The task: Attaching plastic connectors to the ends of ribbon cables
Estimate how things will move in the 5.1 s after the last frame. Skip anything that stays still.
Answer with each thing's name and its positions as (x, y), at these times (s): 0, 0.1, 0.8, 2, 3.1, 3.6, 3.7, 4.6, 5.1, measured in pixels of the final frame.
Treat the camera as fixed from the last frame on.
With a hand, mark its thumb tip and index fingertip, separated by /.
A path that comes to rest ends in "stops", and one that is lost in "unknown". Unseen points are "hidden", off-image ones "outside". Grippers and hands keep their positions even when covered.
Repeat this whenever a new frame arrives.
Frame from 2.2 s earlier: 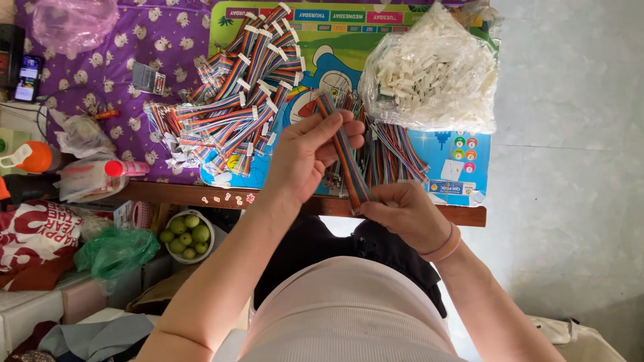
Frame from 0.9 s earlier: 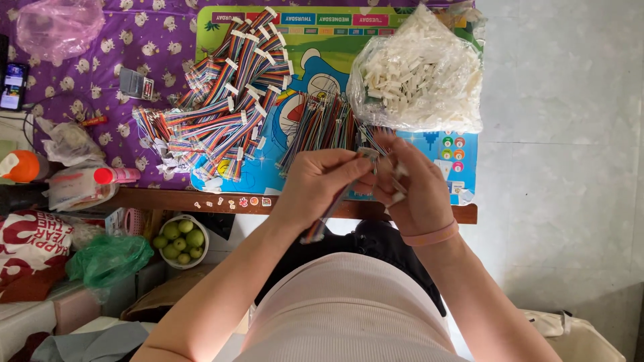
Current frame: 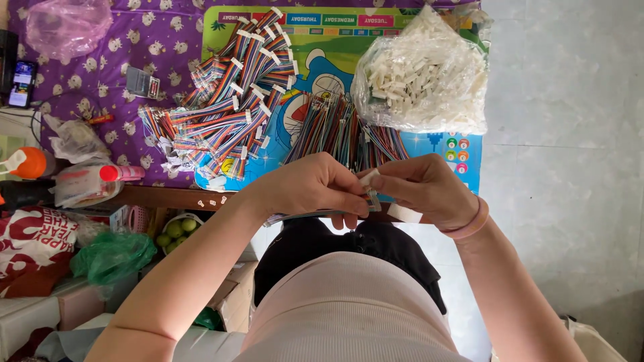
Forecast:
multicolored ribbon cable: (320, 213) (321, 215) (315, 200) (313, 199) (352, 191) (353, 192) (355, 190) (224, 126) hidden
white plastic connector: (369, 179) (369, 181) (376, 189) (374, 192) (366, 188) (362, 191) (365, 189) hidden hidden
left hand: (368, 213)/(374, 212) (373, 218)/(379, 218) (366, 206)/(366, 209) (366, 201)/(369, 208) (356, 186)/(349, 207) (350, 191)/(343, 209) (355, 191)/(349, 211) (259, 118)/(252, 101) (377, 181)/(384, 182)
right hand: (370, 188)/(360, 185) (373, 183)/(364, 181) (385, 194)/(376, 182) (381, 197)/(374, 187) (369, 196)/(370, 190) (362, 195)/(362, 190) (365, 195)/(366, 188) (399, 174)/(413, 169) (400, 178)/(394, 182)

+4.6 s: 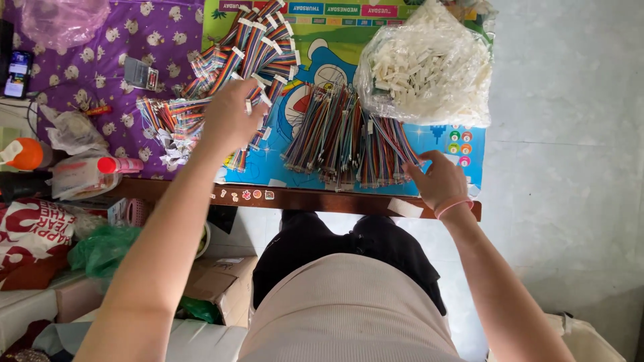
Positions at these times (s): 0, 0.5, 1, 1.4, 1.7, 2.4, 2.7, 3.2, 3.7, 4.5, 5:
multicolored ribbon cable: hidden (390, 151) (381, 152) (361, 142) (337, 140) (343, 123) (344, 132) (356, 189) (352, 189) (351, 189) (332, 191)
left hand: (265, 105)/(258, 88) (384, 169)/(391, 171) (387, 161)/(386, 161) (374, 165)/(389, 163) (337, 144)/(378, 156) (371, 138)/(380, 134) (326, 87)/(340, 85) (394, 161)/(383, 175) (378, 163)/(375, 171) (386, 158)/(390, 165) (366, 170)/(371, 173)
right hand: (406, 164)/(420, 160) (407, 167)/(401, 172) (384, 182)/(386, 189) (384, 186)/(380, 197) (374, 188)/(379, 200) (369, 174)/(377, 197) (373, 188)/(384, 211) (380, 133)/(376, 147) (379, 136)/(364, 147) (388, 136)/(375, 143) (386, 154)/(370, 133)

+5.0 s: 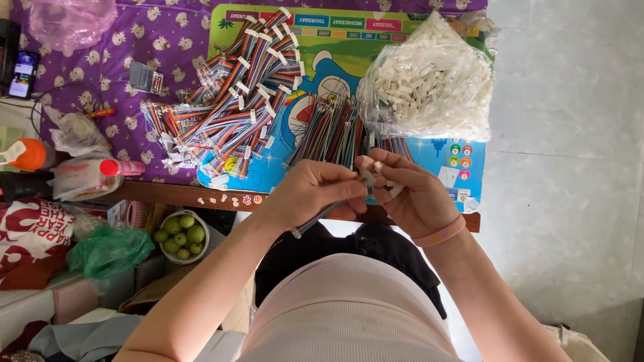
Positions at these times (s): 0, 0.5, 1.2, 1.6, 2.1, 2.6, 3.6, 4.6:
multicolored ribbon cable: (330, 208) (330, 210) (315, 216) (314, 219) (315, 218) (315, 215) (352, 208) (324, 175)
white plastic connector: (377, 168) (374, 182) (375, 194) (377, 205) (376, 209) (375, 209) (367, 205) (385, 180)
left hand: (364, 189)/(369, 192) (370, 192)/(374, 192) (367, 213)/(363, 216) (367, 218)/(364, 221) (365, 223)/(368, 223) (362, 220)/(367, 221) (351, 211)/(350, 231) (375, 186)/(370, 187)
right hand: (383, 170)/(368, 149) (371, 189)/(361, 173) (380, 201)/(372, 191) (385, 211)/(374, 199) (385, 217)/(378, 204) (382, 216)/(375, 205) (369, 210)/(367, 202) (385, 187)/(383, 181)

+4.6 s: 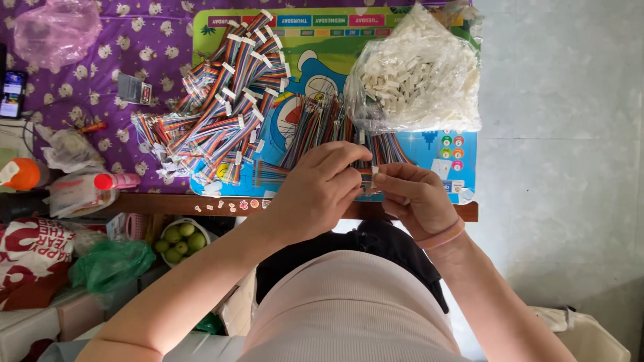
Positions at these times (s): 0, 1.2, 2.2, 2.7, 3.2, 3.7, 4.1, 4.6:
multicolored ribbon cable: hidden hidden (343, 153) (336, 199) (336, 200) (339, 199) (314, 200) (317, 206)
left hand: (363, 183)/(358, 184) (375, 178)/(368, 193) (350, 144)/(361, 147) (364, 162)/(361, 170) (369, 167)/(368, 177) (368, 165)/(371, 173) (351, 169)/(355, 176) (359, 186)/(362, 191)
right hand: (375, 183)/(373, 178) (373, 189)/(395, 178) (361, 202)/(359, 218) (356, 137)/(353, 147) (362, 136)/(356, 144) (370, 138)/(359, 148) (374, 163)/(360, 142) (367, 185)/(352, 165)

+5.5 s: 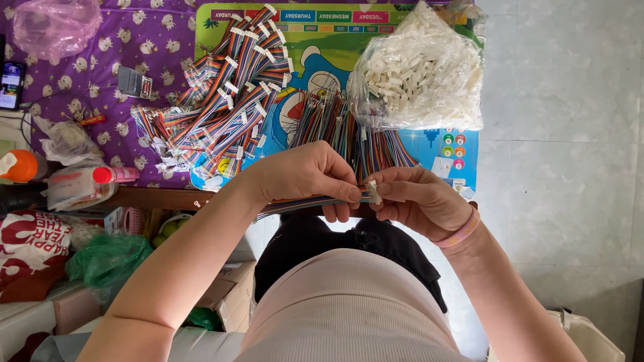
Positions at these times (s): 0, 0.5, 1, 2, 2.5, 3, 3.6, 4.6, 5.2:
multicolored ribbon cable: (312, 203) (308, 201) (309, 201) (308, 206) (305, 206) (310, 210) (309, 208) (352, 193) (344, 183)
left hand: (361, 200)/(361, 207) (357, 198)/(359, 205) (359, 199)/(359, 207) (357, 205)/(362, 207) (356, 207)/(361, 208) (359, 209)/(361, 212) (358, 203)/(359, 208) (355, 196)/(349, 216) (353, 186)/(344, 196)
right hand: (383, 190)/(370, 185) (381, 192)/(367, 184) (382, 194)/(369, 185) (378, 195)/(367, 186) (378, 198)/(367, 189) (376, 199)/(366, 188) (375, 198)/(368, 191) (366, 197)/(362, 192) (366, 185)/(364, 181)

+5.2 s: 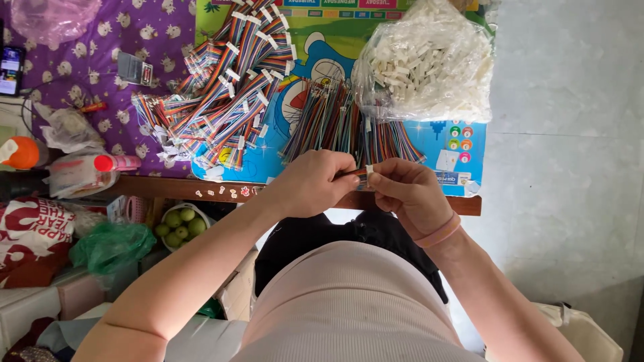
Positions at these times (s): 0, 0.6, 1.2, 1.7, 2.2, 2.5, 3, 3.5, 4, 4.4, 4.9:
multicolored ribbon cable: hidden hidden hidden (376, 144) (354, 124) (344, 137) (354, 177) (349, 185) (337, 195) (344, 189) (347, 190)
white plastic connector: (369, 175) (356, 172) hidden hidden hidden hidden hidden hidden hidden hidden hidden
left hand: (356, 179)/(347, 189) (347, 180)/(339, 189) (294, 110)/(290, 92) (380, 161)/(398, 164) (367, 178)/(376, 183) (358, 146)/(370, 152) (380, 134)/(377, 154) (379, 154)/(380, 160) (360, 155)/(363, 157) (372, 155)/(375, 161) (375, 163)/(371, 170)
right hand: (369, 178)/(367, 174) (358, 177)/(355, 172) (396, 172)/(413, 168) (387, 172)/(377, 182) (366, 180)/(361, 200) (352, 191)/(360, 221) (393, 135)/(381, 139) (378, 126)/(374, 131) (370, 146)/(369, 144) (385, 136)/(373, 133) (370, 130)/(366, 145)

